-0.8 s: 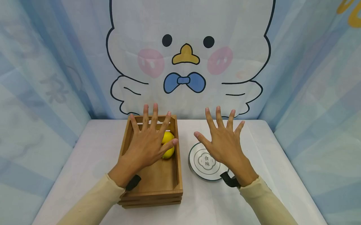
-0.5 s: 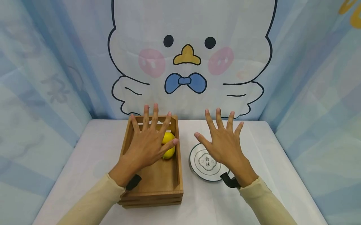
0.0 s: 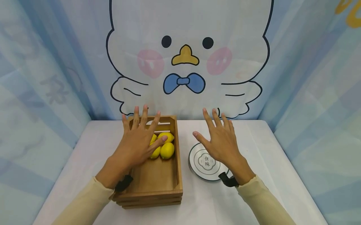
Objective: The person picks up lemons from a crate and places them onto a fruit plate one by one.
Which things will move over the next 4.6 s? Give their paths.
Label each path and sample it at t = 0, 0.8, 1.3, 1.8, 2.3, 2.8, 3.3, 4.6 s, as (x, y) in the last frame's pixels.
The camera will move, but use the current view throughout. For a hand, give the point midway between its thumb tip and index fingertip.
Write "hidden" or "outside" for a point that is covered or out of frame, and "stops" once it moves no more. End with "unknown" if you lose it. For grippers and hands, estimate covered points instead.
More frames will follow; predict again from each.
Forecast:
left hand: (165, 125) (144, 131) (130, 141) (127, 148) stops
right hand: (200, 122) (195, 124) (185, 125) (174, 128) (166, 135) (162, 140) (160, 146) (164, 152)

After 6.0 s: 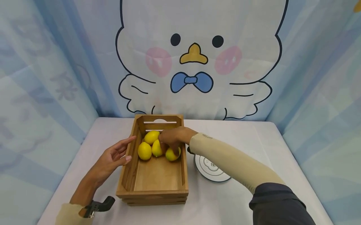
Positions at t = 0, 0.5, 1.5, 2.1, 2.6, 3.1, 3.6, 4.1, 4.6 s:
yellow lemon: (173, 153) (169, 156) (163, 160) (161, 157) (161, 154) (161, 150) (165, 143) (181, 135) (198, 131)
right hand: (171, 154) (169, 156) (163, 159) (161, 155) (162, 151) (164, 146) (169, 140) (185, 132) (202, 130)

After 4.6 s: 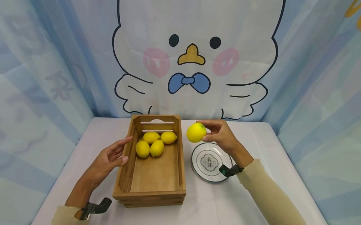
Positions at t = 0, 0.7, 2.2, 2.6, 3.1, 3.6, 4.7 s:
yellow lemon: (196, 133) (210, 136) (213, 145) (213, 147) (212, 147) (210, 148) (213, 150)
right hand: (200, 131) (212, 135) (213, 142) (211, 145) (209, 145) (208, 146) (209, 140)

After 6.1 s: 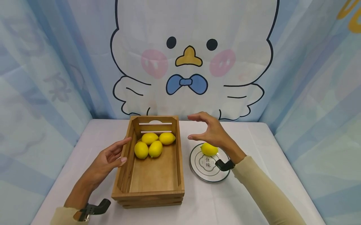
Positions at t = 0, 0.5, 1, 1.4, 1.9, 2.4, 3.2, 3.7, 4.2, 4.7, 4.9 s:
right hand: (190, 127) (180, 126) (171, 125) (164, 128) (156, 132) (151, 137) (151, 143) (151, 145) (153, 149) (159, 153) (161, 154)

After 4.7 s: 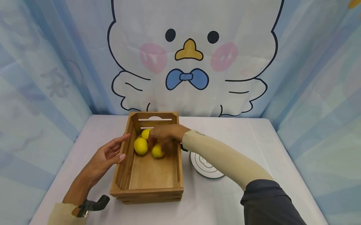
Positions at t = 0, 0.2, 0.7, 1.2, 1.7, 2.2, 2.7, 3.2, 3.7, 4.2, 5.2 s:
yellow lemon: (159, 150) (160, 152) (162, 155) (154, 154) (150, 158) (146, 160) (145, 162) (145, 160) (150, 150) (160, 140) (184, 128)
right hand: (158, 149) (160, 151) (163, 154) (156, 154) (151, 158) (148, 160) (148, 160) (149, 158) (155, 148) (165, 138) (187, 128)

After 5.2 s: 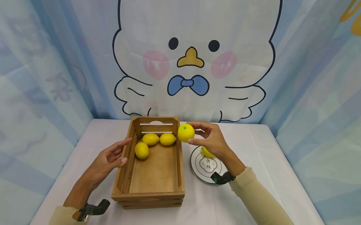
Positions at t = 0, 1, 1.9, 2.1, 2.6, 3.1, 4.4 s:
yellow lemon: (186, 133) (202, 136) (216, 143) (217, 145) (222, 149) (224, 153) (223, 157)
right hand: (189, 133) (204, 136) (217, 143) (219, 144) (224, 147) (225, 151) (224, 154)

